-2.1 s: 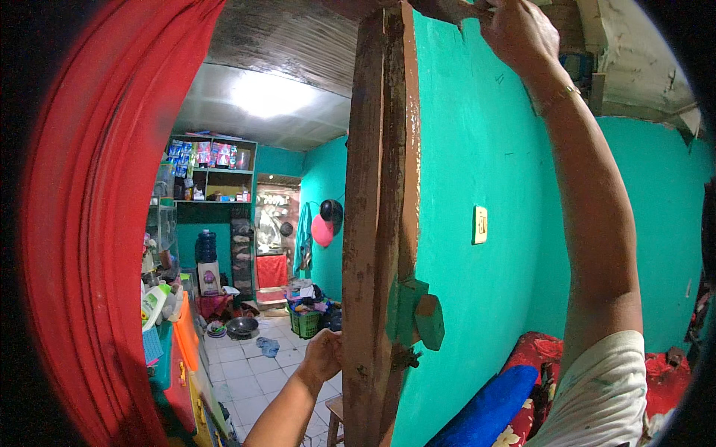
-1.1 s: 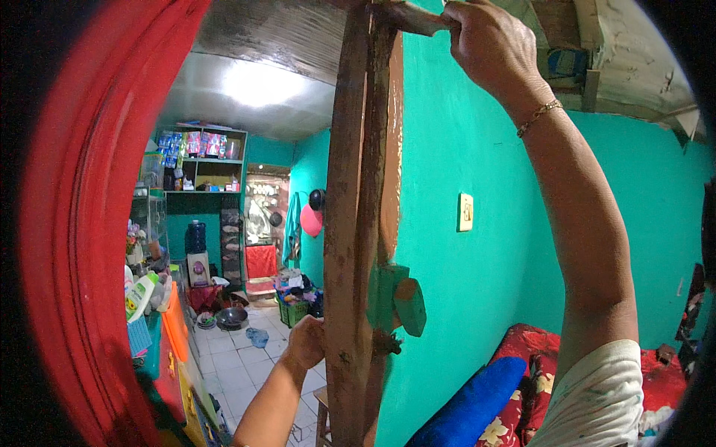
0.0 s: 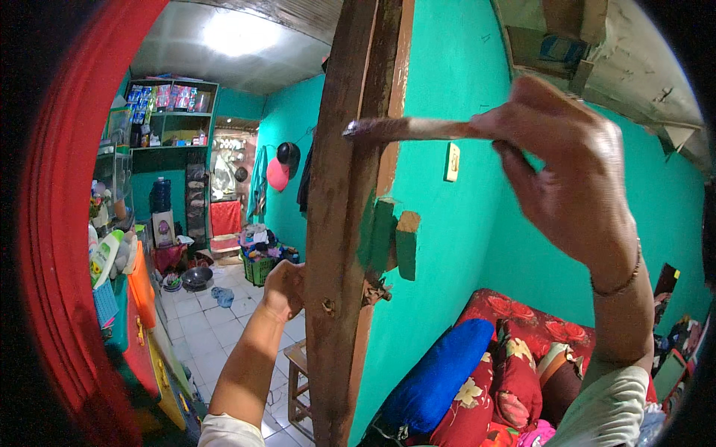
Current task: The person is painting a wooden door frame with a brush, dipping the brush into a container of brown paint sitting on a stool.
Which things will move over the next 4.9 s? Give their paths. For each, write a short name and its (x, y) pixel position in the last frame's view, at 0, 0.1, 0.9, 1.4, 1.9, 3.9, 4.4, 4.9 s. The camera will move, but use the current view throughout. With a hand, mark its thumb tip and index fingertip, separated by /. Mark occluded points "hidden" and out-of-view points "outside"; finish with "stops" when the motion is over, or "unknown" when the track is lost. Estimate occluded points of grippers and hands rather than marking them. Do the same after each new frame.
wide paintbrush: (425, 130) (435, 105) (450, 113) (456, 166) (496, 243) hidden (334, 296) (413, 111)
left hand: (289, 267)/(314, 265) (292, 265)/(319, 263) (296, 265)/(323, 265) (298, 268)/(323, 266) (296, 264)/(323, 266) (295, 267)/(328, 272) (302, 266)/(332, 272) (308, 271)/(329, 278)
right hand: (514, 127)/(493, 114) (530, 119)/(510, 104) (528, 142)/(520, 115) (572, 195)/(543, 174) (562, 116)/(563, 93) unknown

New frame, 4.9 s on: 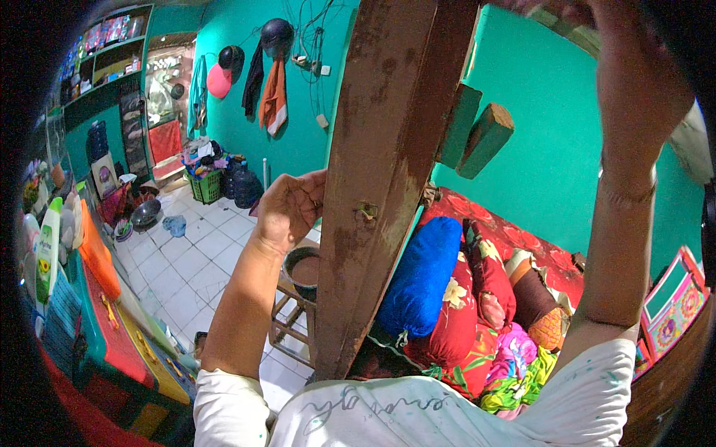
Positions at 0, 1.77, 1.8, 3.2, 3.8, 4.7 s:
wide paintbrush: (531, 7) (415, 271) (428, 265) (517, 106) (544, 67) (513, 34)
left hand: (295, 175)/(325, 180) (274, 183)/(312, 175) (272, 183)/(310, 176) (273, 186)/(312, 178) (278, 185)/(314, 180) (263, 192)/(297, 186)
right hand: outside (444, 302)/(455, 298) (457, 298)/(464, 289) (557, 67)/(577, 68) (604, 38)/(606, 41) (583, 54)/(577, 40)

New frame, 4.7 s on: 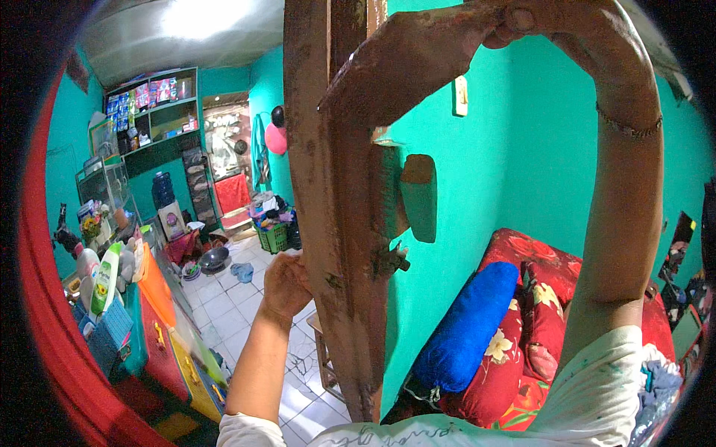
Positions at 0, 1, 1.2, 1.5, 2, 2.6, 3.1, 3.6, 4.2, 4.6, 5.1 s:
wide paintbrush: (420, 54) (444, 35) (424, 63) (421, 30) outside (455, 21) (378, 277) (354, 271) (357, 301) (448, 351) (433, 347)
left hand: (288, 253)/(317, 249) (290, 256)/(320, 247) (288, 255)/(315, 247) (294, 255)/(322, 248) (289, 255)/(319, 246) (292, 252)/(318, 248) (297, 250)/(323, 249) (301, 250)/(327, 249) (294, 252)/(322, 248) (209, 207)/(241, 184) (137, 317)/(147, 226)
right hand: (528, 24)/(509, 10) (536, 14)/(522, 2) (506, 21)/(496, 12) outside outside (532, 12)/outside (397, 323)/(411, 317) (359, 336)/(366, 328) (355, 357)/(366, 348) (468, 418)/(485, 413) (491, 421)/(489, 403)

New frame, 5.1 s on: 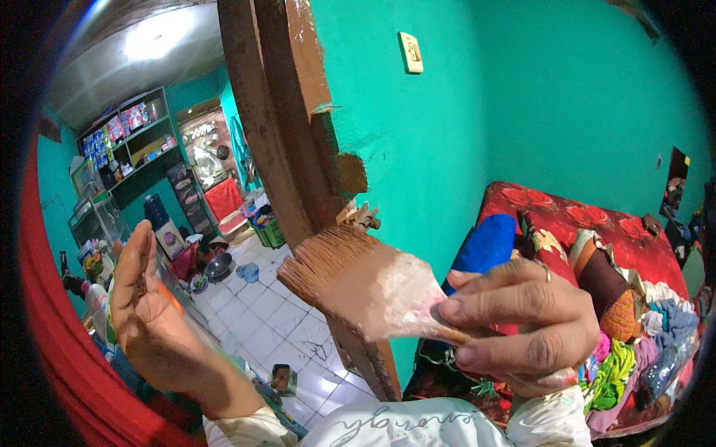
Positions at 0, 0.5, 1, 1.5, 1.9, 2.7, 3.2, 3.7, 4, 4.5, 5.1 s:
wide paintbrush: (392, 296) (399, 214) (387, 220) (390, 215) (403, 223) (421, 208) (412, 211) (380, 249) (389, 249) (355, 261) (362, 287)
left hand: (131, 314)/(132, 239) (129, 333)/(131, 270) (139, 335)/(142, 276) (140, 330)/(151, 275) (145, 325)/(163, 273) (147, 331)/(161, 277) (146, 336)/(157, 283) (140, 344)/(152, 290) (139, 348)/(149, 294) (142, 328)/(159, 284) (149, 323)/(169, 282)
right hand: (472, 373)/(463, 353) (482, 246)/(468, 239) (488, 261)/(453, 249) (514, 248)/(453, 246) (459, 276)/(464, 276) (482, 248)/(476, 244) (506, 269)/(468, 251) (432, 335)/(424, 317) (441, 335)/(435, 322) (395, 347)/(399, 335) (371, 355)/(374, 342)

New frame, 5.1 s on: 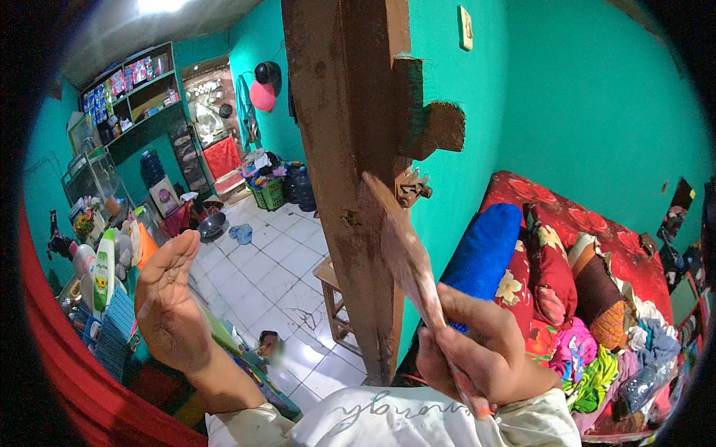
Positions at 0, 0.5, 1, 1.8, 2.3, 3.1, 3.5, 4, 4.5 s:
wide paintbrush: (411, 263) (400, 305) (396, 330) (414, 299) (480, 299) (448, 239) (453, 250) (487, 264) (486, 191)
left hand: (144, 297)/(169, 244) (152, 286)/(179, 239) (178, 261)/(206, 232) (180, 265)/(206, 241) (184, 278)/(210, 253) (187, 285)/(213, 263) (195, 284)/(222, 258) (184, 298)/(206, 272) (175, 301)/(197, 274)
right hand: (410, 338)/(424, 326) (414, 363)/(428, 351) (410, 362)/(414, 350) (439, 363)/(447, 359) (504, 346)/(508, 336) (502, 236)/(496, 239) (504, 247)/(501, 250) (543, 266)/(542, 266) (575, 228)/(551, 229)

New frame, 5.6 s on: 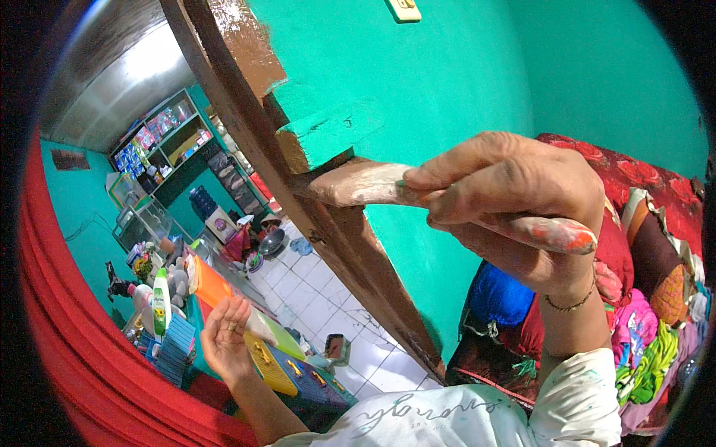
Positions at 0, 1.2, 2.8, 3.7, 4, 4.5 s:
wide paintbrush: (380, 184) (395, 191) (462, 187) (430, 206) (452, 301) (431, 283)
left hand: (206, 323)/(224, 298) (211, 332)/(228, 308) (212, 345)/(226, 320) (215, 345)/(228, 321) (213, 343)/(228, 321) (218, 330)/(236, 308)
right hand: (468, 230)/(453, 214) (560, 225)/(488, 222) (649, 296)/(555, 241) (605, 314)/(553, 254) (496, 319)/(509, 312) (472, 300)/(485, 295)

